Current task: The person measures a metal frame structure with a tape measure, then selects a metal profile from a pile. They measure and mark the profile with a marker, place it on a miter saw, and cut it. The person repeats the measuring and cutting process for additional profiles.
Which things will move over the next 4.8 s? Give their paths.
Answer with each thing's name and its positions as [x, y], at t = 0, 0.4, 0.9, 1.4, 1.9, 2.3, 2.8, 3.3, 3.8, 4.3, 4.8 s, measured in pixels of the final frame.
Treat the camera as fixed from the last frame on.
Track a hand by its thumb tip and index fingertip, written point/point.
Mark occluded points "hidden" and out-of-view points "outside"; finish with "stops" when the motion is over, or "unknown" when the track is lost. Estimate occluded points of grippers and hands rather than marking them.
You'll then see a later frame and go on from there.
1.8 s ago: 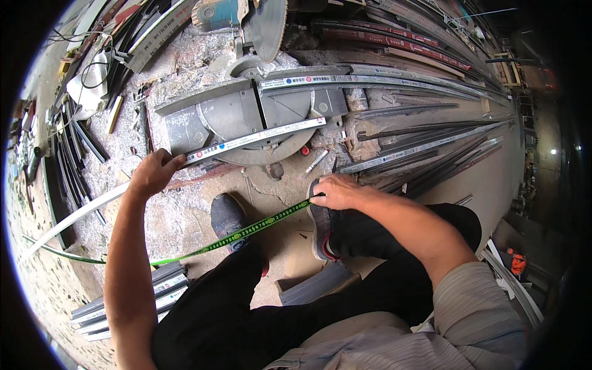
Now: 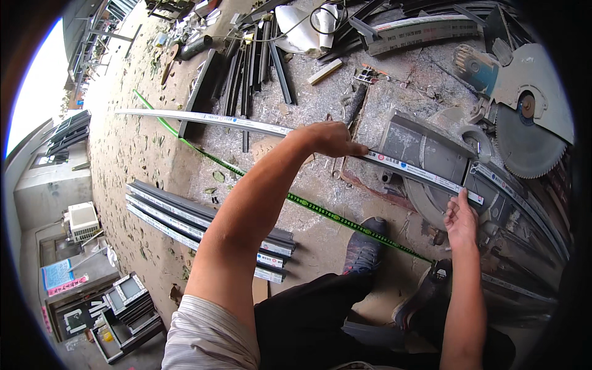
metal profile with white label film: [319, 141] [316, 135] [340, 125] [346, 124] [373, 135] [362, 132] [358, 130] [361, 133] [363, 121] [370, 119] [370, 118]
long metal profile with printed film: [523, 208] [523, 208] [523, 208] [523, 208] [523, 208] [528, 210] [523, 208] [525, 221] [527, 226] [529, 228] [537, 230]
left hand: [367, 153]/[339, 152] [362, 147]/[332, 147] [344, 124]/[320, 127] [344, 124]/[326, 124] [370, 132]/[350, 132] [368, 131]/[347, 131] [370, 132]/[349, 132] [372, 134]/[347, 134] [375, 124]/[350, 124] [383, 124]/[356, 123] [383, 123]/[355, 122]
right hand: [464, 187]/[454, 200] [459, 186]/[449, 196] [449, 173]/[437, 184] [446, 166]/[431, 178] [455, 173]/[443, 184] [516, 199]/[509, 209] [513, 193]/[510, 200] [516, 206]/[514, 212] [518, 217]/[513, 224] [535, 212]/[532, 212] [454, 185]/[454, 188]

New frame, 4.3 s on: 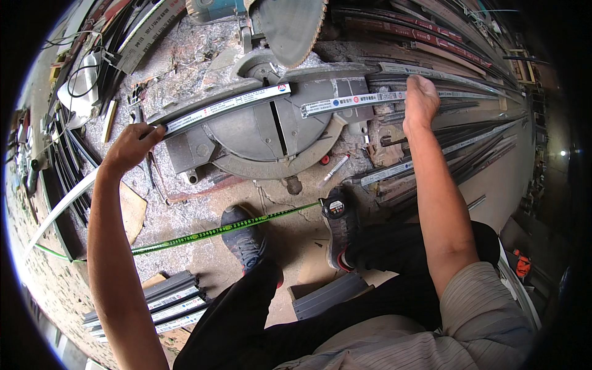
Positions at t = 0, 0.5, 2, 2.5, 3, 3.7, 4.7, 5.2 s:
miter saw head with teal handle: [291, 26] [291, 26] [291, 26] hidden hidden [355, 85] [352, 92] [354, 93]
right hand: [410, 76]/[407, 78] [266, 126]/[272, 127] unknown

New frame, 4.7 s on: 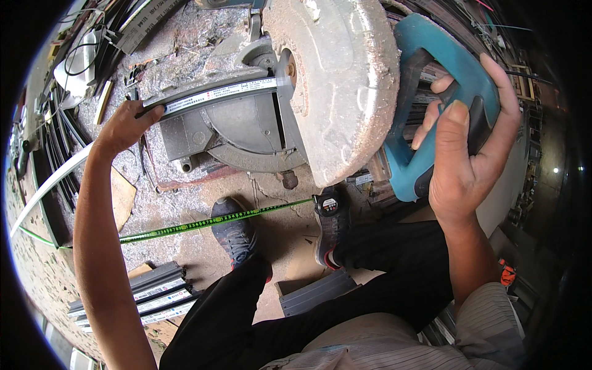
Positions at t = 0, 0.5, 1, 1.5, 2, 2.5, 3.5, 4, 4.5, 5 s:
miter saw head with teal handle: [361, 91] [362, 91] [362, 92] [362, 93] [359, 90] [361, 84] [352, 84] [350, 83] [349, 85] [345, 84]

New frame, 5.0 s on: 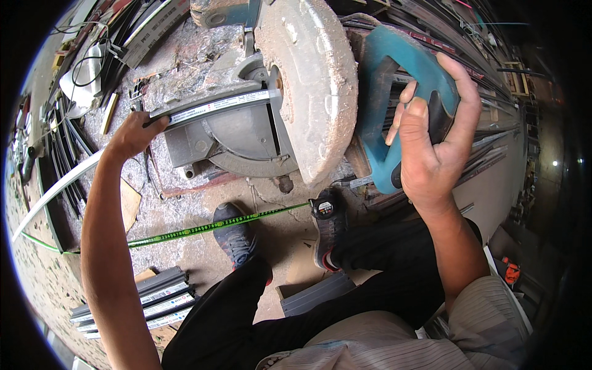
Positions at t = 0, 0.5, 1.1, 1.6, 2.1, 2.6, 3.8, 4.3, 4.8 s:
metal profile with white label film: [160, 122] [157, 124] [157, 123] [158, 123] [158, 123] [157, 122] [160, 132] [142, 172] [148, 172]
miter saw head with teal handle: [331, 92] [323, 93] [319, 95] [317, 99] [314, 103] [313, 107] [343, 35] [295, 9] [294, 11]
left hand: [167, 119]/[149, 136] [165, 121]/[147, 135] [166, 120]/[148, 134] [167, 120]/[147, 136] [167, 119]/[146, 137] [167, 119]/[147, 136] [172, 129]/[161, 137] [171, 162]/[164, 165] [169, 169]/[162, 169]
right hand: [411, 102]/[434, 62] [405, 109]/[430, 66] [397, 121]/[426, 79] [390, 132]/[420, 92] [381, 145]/[412, 110] [373, 152]/[406, 120] outside unknown

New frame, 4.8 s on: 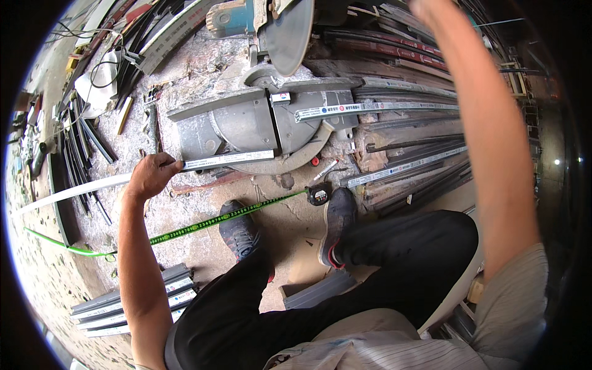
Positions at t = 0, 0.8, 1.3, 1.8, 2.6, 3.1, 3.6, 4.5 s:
metal profile with white label film: [155, 172] [153, 176] [154, 175] [153, 175] [123, 186] [99, 225] [95, 246] [132, 265]
small metal profile offcut: [280, 97] [280, 97] [272, 109] [311, 156] hidden hidden hidden hidden
left hand: [175, 168]/[168, 170] [173, 174]/[168, 173] [174, 173]/[168, 174] [173, 175]/[165, 175] [184, 175]/[176, 175] [193, 207]/[182, 209] [191, 225]/[178, 228] [160, 259]/[158, 264]
right hand: outside [264, 114]/[289, 102] [266, 120]/[284, 110] [304, 169]/[317, 157] [293, 200]/[289, 181] [249, 212]/[255, 199] [246, 222]/[250, 210] [211, 253]/[206, 233]

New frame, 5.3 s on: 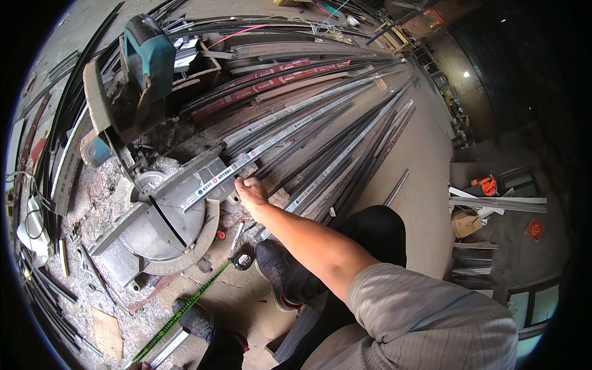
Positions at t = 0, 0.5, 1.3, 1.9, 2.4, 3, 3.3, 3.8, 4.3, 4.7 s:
metal profile with white label film: [166, 350] [164, 354] outside [152, 352] outside stops
long metal profile with printed film: [268, 145] [263, 143] [265, 160] [266, 170] [265, 161] [257, 152] stops
left hand: [145, 362]/[147, 364] [151, 354]/[151, 357] [159, 349]/[156, 349] [150, 349]/[151, 352] [162, 362]/[163, 365] outside outside outside outside outside
right hand: [239, 178]/[244, 189] [230, 160]/[233, 173] [241, 171]/[245, 176] [239, 181]/[243, 191] [233, 175]/[235, 180] [224, 165]/[229, 171] [221, 164]/[226, 173] [223, 165]/[227, 174] [221, 172]/[226, 182] [216, 195]/[218, 199]

